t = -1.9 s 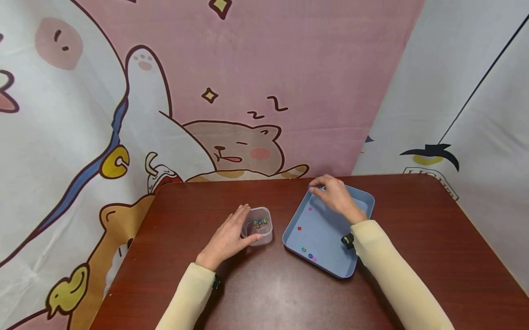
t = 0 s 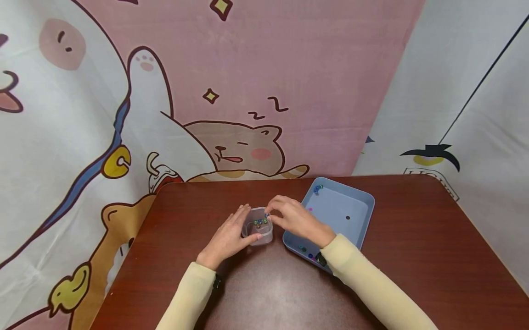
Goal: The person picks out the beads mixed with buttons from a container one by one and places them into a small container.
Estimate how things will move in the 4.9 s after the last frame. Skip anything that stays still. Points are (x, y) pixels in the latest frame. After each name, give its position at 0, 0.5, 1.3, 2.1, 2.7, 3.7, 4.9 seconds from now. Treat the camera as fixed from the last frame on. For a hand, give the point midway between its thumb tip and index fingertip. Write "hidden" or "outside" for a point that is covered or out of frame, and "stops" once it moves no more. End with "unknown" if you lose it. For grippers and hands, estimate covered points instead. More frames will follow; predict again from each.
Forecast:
right hand: (272, 217) (271, 223) (277, 210) (320, 177) (323, 182) (323, 190) (322, 193)

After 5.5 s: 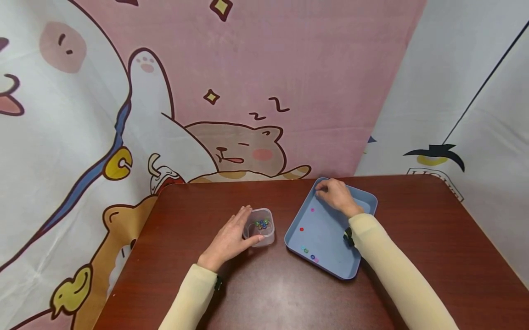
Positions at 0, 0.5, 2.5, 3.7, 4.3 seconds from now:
blue glass bead: (317, 191) (315, 189) (270, 211) hidden hidden
right hand: (323, 192) (320, 189) (276, 213) (278, 214) (307, 190)

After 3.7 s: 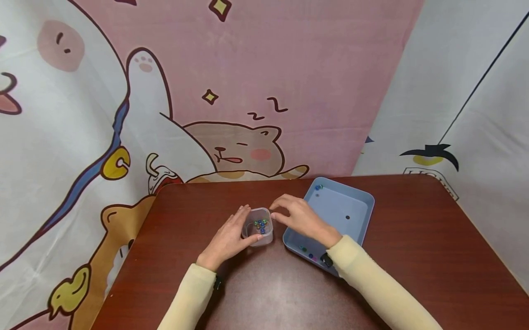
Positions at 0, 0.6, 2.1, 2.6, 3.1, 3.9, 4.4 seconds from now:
right hand: (276, 213) (305, 189) (323, 184) (324, 187) (323, 190) (322, 196) (321, 194)

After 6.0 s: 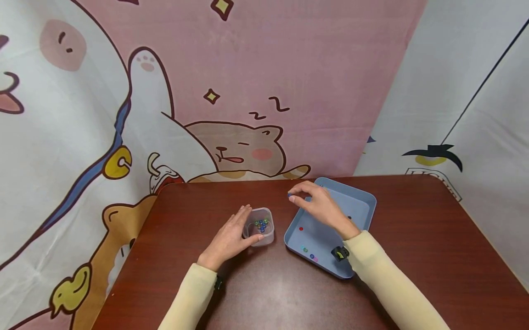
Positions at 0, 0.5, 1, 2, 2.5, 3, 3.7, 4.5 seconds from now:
blue glass bead: (289, 194) (275, 207) (268, 218) hidden hidden hidden hidden hidden
right hand: (295, 197) (280, 209) (274, 220) (281, 208) (304, 189) (322, 178) (328, 180) (325, 188)

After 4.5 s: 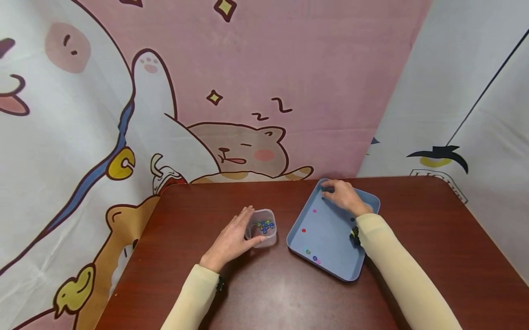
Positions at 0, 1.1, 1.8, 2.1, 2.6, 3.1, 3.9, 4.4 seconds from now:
green glass bead: (323, 189) (320, 194) (319, 191) (317, 189) (312, 189) (302, 193) (277, 212) hidden
right hand: (328, 190) (326, 196) (324, 191) (323, 190) (318, 191) (308, 196) (283, 214) unknown

